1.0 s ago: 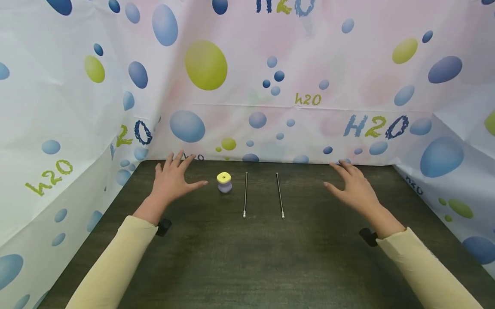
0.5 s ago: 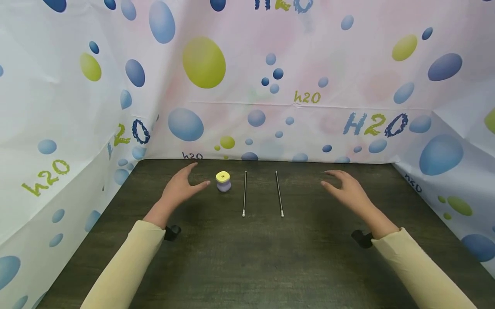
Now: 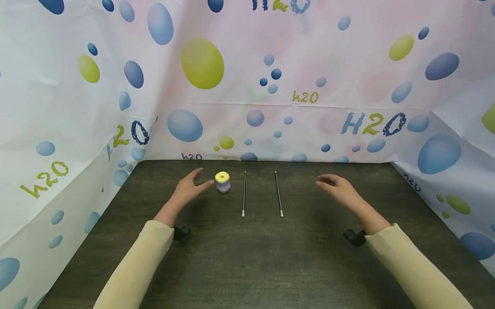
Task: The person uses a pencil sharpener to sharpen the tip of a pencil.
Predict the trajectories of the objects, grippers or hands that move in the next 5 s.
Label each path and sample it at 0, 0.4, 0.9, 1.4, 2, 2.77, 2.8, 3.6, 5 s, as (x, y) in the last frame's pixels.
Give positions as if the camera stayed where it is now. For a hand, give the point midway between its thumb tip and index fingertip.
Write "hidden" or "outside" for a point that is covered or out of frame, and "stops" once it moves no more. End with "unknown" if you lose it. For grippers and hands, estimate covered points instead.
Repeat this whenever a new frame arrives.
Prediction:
left hand: (206, 175) (211, 177) (216, 179) stops
right hand: (317, 181) (309, 184) (299, 184) (289, 187) (285, 187) (282, 188) stops

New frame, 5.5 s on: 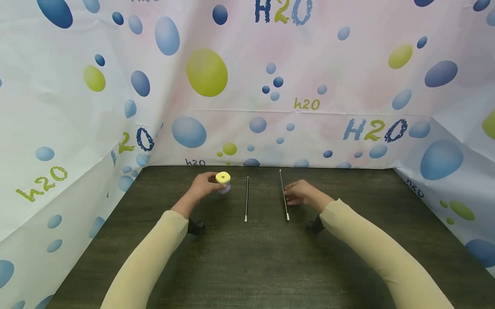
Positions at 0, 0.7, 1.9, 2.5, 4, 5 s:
purple pencil sharpener with yellow lid: (224, 182) (222, 179) (226, 181) (227, 179) (240, 184) (240, 193)
dark pencil with white eraser: (284, 195) (289, 185) (296, 185) (298, 184) (285, 190) (282, 194)
left hand: (221, 180) (221, 176) (225, 179) (227, 177) (241, 185) (245, 193)
right hand: (284, 192) (288, 180) (296, 182) (297, 183) (284, 191) (282, 194)

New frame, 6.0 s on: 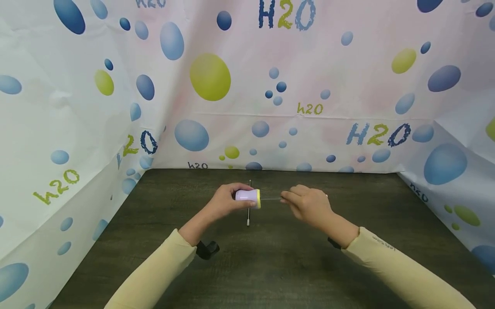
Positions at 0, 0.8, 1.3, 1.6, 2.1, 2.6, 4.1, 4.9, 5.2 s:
dark pencil with white eraser: (288, 199) (286, 197) (285, 195) (285, 195) (284, 199) (287, 192) (289, 193) (289, 187) (290, 192)
right hand: (281, 198) (278, 200) (282, 193) (279, 194) (279, 202) (288, 192) (293, 192) (288, 188) (291, 193)

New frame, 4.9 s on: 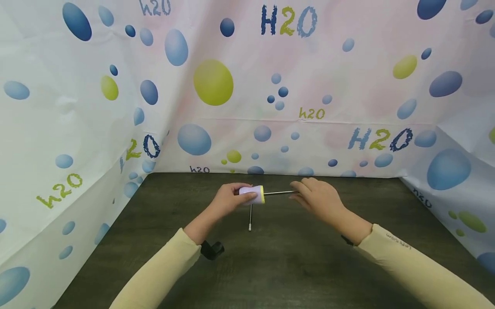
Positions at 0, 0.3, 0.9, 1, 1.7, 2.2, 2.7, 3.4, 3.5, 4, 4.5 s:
dark pencil with white eraser: (292, 191) (292, 196) (291, 206) (290, 201) (292, 193) (291, 193) (290, 195) (290, 190) (291, 192) (294, 204) (292, 190)
right hand: (290, 192) (293, 197) (288, 213) (286, 205) (288, 195) (287, 192) (288, 195) (289, 192) (291, 192) (294, 210) (289, 191)

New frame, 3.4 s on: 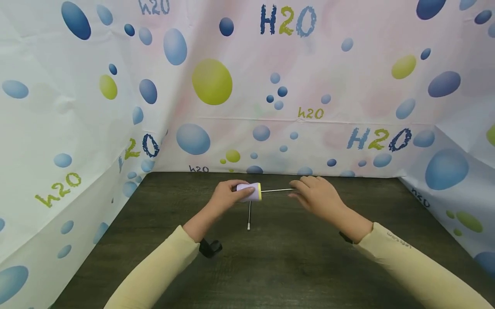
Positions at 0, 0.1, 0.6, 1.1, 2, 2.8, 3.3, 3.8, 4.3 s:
purple pencil sharpener with yellow lid: (249, 191) (250, 193) (255, 199) (251, 190) (252, 190) (252, 193) (247, 191) (253, 199) (250, 195)
dark pencil with white eraser: (288, 190) (290, 191) (293, 203) (291, 190) (291, 188) (290, 198) (287, 187) (291, 200) (290, 191)
left hand: (252, 189) (252, 190) (259, 200) (254, 187) (254, 188) (255, 195) (250, 187) (256, 197) (252, 192)
right hand: (288, 191) (290, 191) (292, 209) (287, 191) (286, 192) (290, 202) (288, 190) (292, 204) (291, 191)

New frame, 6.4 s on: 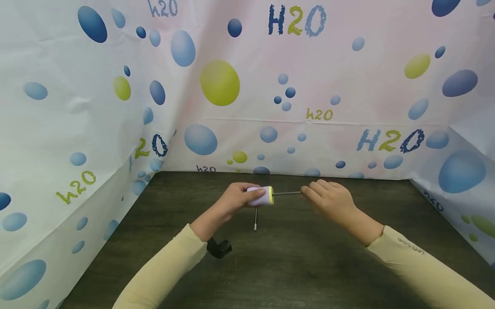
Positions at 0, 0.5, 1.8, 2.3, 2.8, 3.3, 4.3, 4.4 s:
dark pencil with white eraser: (300, 192) (302, 204) (298, 191) (298, 201) (295, 188) (294, 193) (293, 202) (295, 207)
right hand: (301, 191) (300, 208) (294, 190) (296, 207) (293, 189) unknown

